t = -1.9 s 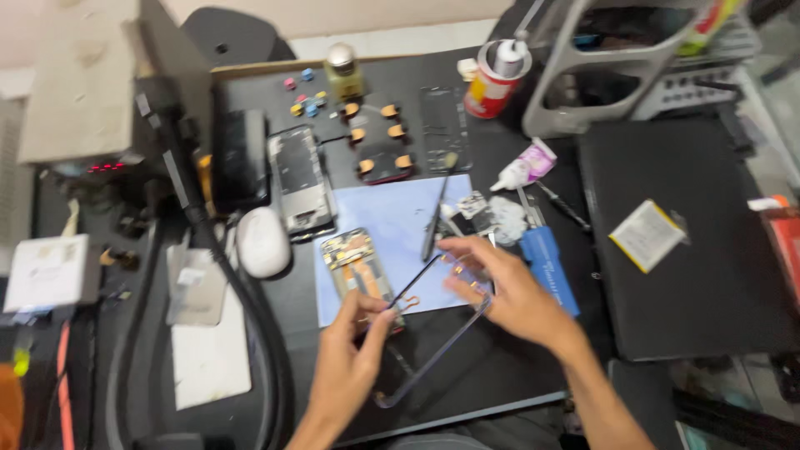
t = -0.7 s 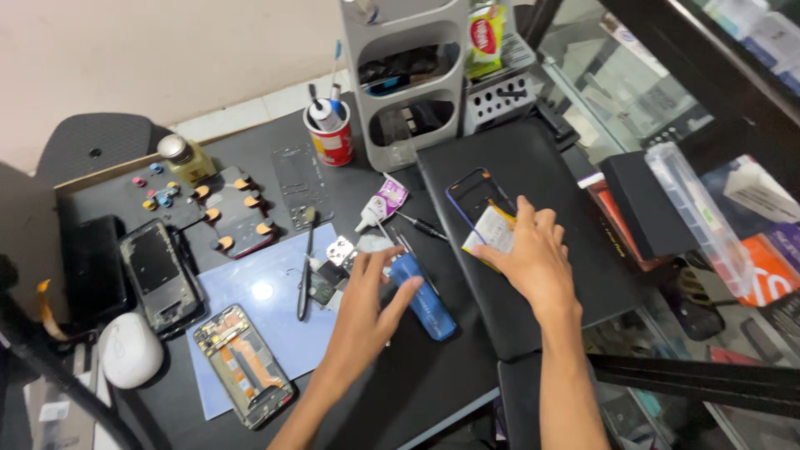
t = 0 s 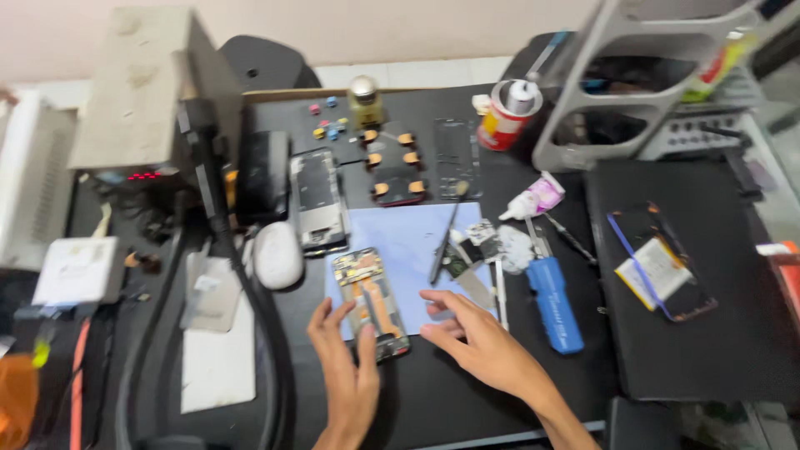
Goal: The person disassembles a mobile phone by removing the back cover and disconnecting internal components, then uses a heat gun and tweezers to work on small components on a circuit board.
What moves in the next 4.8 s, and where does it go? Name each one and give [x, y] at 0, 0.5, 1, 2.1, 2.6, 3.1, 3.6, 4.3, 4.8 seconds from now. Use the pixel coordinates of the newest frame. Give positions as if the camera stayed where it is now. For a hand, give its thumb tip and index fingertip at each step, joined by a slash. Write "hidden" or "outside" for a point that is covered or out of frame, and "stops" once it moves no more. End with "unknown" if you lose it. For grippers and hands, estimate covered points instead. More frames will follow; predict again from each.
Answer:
blue-edged phone frame: [660, 262] [660, 262] [660, 262] [661, 246] [699, 233] [712, 225] [663, 227] [656, 240] [665, 229]
opened phone chassis with orange flex cables: [371, 304] [384, 306] [380, 334] [592, 255] [632, 257] [633, 239] [648, 231] stops
left hand: [367, 329]/[349, 304] [358, 332]/[349, 308] [368, 335]/[371, 313] [598, 238]/[602, 233] [634, 238]/[641, 235] [648, 223]/[648, 223] [660, 230]/[631, 192] [504, 268]/[512, 253] [379, 334]/[374, 288]
right hand: [428, 334]/[425, 298] [407, 331]/[408, 302] [406, 352]/[405, 349] [649, 279]/[689, 221] [720, 240]/[744, 229] [741, 237]/[760, 220] [679, 238]/[736, 212] [666, 225]/[693, 216] [349, 201]/[354, 190]

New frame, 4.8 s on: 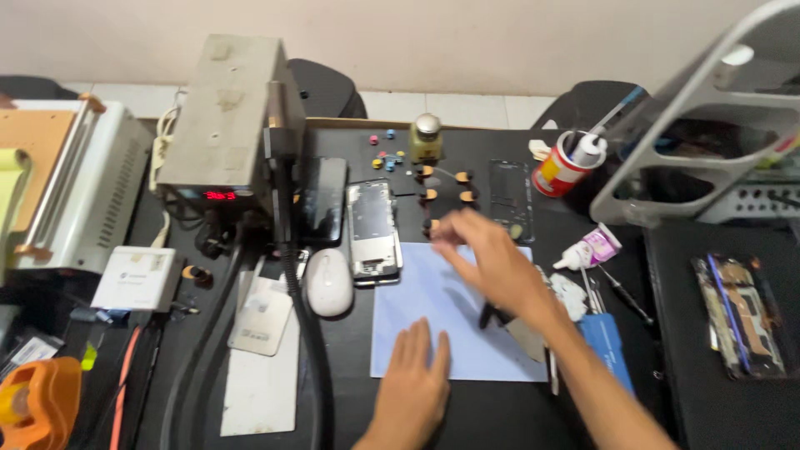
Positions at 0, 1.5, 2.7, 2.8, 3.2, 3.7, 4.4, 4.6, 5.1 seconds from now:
black circuit board holder with colored pins: [389, 156] [389, 156] [378, 158] [381, 159] [386, 137] [427, 203] [426, 330] [428, 333] [431, 337]
left hand: [440, 382]/[441, 334] [437, 364]/[442, 343] [445, 377]/[446, 343] [443, 378]/[446, 343] [443, 381]/[446, 342] [473, 399]/[449, 387] [423, 374]/[388, 335] [409, 365]/[388, 335] [397, 365]/[388, 331]
right hand: [438, 250]/[442, 238] [352, 163]/[404, 115] [348, 154]/[380, 143] [358, 138]/[386, 139] [391, 103]/[392, 111] [411, 170]/[402, 161] [402, 305]/[391, 296] [405, 299]/[396, 293] [435, 298]/[437, 296]

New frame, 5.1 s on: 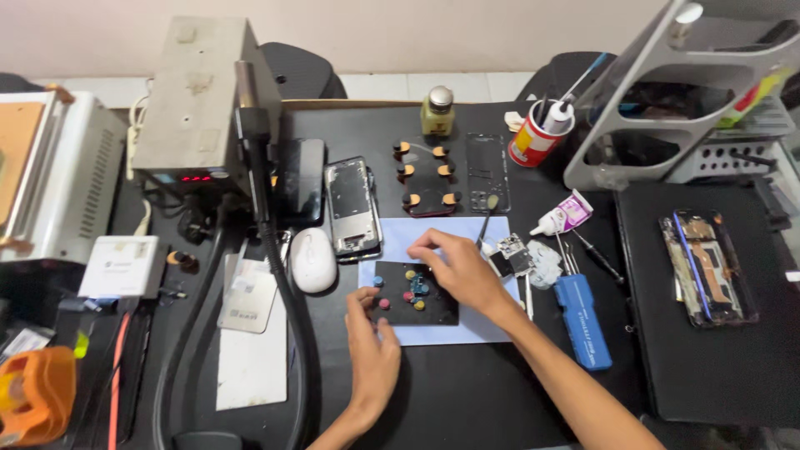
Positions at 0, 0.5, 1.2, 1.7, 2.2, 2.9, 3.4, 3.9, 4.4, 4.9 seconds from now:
black heat gun with hose: [256, 153] [256, 153] [248, 142] [401, 114] [445, 256] [296, 226] [299, 224] hidden hidden hidden
small white flux bottle: hidden hidden hidden hidden hidden [497, 257] [494, 252] [478, 276] [444, 293] [448, 292]
left hand: [383, 319]/[372, 288] [404, 325]/[382, 281] [391, 321]/[370, 294] [373, 295]/[330, 255] [470, 278]/[461, 227] [176, 230]/[246, 215] [200, 224]/[264, 209] unknown
right hand: [415, 251]/[417, 251] [423, 252]/[430, 259] [236, 189]/[235, 195] [385, 133]/[404, 93] [471, 241]/[439, 232] [502, 265]/[508, 245] [490, 272]/[505, 250] [483, 289]/[482, 271] [445, 298]/[446, 284] [449, 296]/[452, 285]

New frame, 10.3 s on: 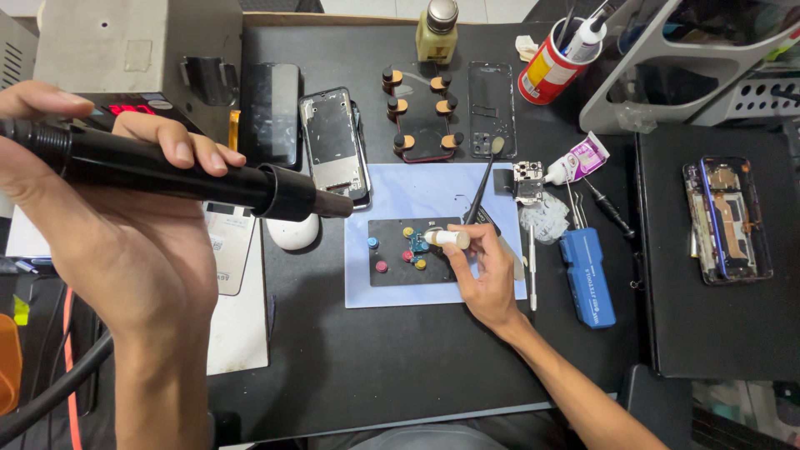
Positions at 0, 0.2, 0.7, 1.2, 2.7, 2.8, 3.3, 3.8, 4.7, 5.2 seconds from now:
black heat gun with hose: hidden hidden hidden [334, 205] [408, 227] stops
small white flux bottle: [448, 238] [447, 235] [463, 234] [516, 217] [535, 210] stops
curved metal tweezers: [580, 211] [580, 211] [580, 211] [580, 211] [580, 211] [580, 211] [583, 214] [599, 200] [468, 257] [475, 254]
right hand: [448, 247]/[452, 230] [448, 245]/[452, 229] [462, 241]/[469, 226] [517, 242]/[524, 228] [667, 252]/[662, 236] [636, 204]/[637, 194] [588, 218]/[593, 216] [592, 210]/[602, 206] [479, 258]/[483, 255] [484, 254]/[486, 250]

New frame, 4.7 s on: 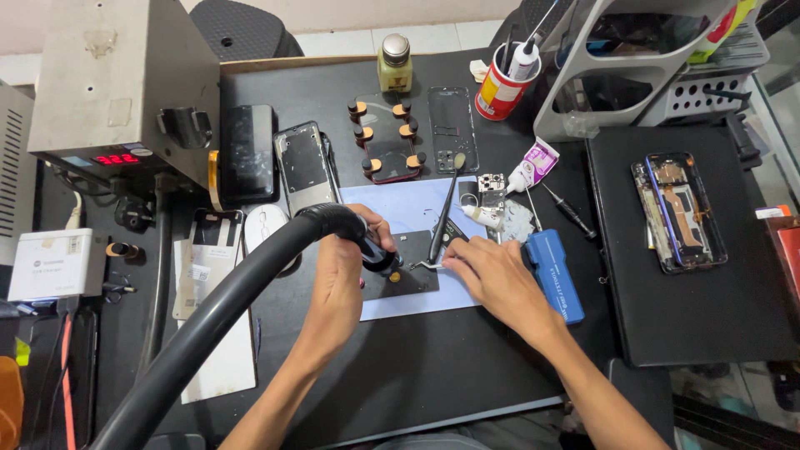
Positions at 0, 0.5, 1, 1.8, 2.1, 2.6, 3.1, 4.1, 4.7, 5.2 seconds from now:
black heat gun with hose: [360, 239] [358, 240] [322, 246] [326, 243] [328, 250] [366, 305] [357, 300] [350, 304] [347, 297] [328, 261]
curved metal tweezers: [438, 265] [442, 261] [441, 266] [440, 266] [451, 260] [476, 279] [479, 275] [470, 290] [489, 280] [513, 327]
tiny black connector component: hidden hidden [413, 267] [413, 267] [415, 256] [435, 272] [429, 271] [434, 279] [454, 276] [470, 340]
left hand: [344, 240]/[378, 222] [341, 242]/[375, 223] [286, 250]/[317, 222] [297, 239]/[327, 219] [392, 253]/[368, 230] [434, 295]/[424, 257] [431, 290]/[418, 263] [431, 299]/[421, 266] [428, 307]/[412, 250] [392, 254]/[366, 220]
right hand: [448, 265]/[452, 262] [449, 261]/[452, 257] [449, 264]/[454, 260] [443, 265]/[449, 264] [464, 264]/[465, 257] [490, 283]/[490, 276] [494, 284]/[493, 273] [481, 300]/[472, 287] [501, 287]/[515, 273] [514, 322]/[542, 315]

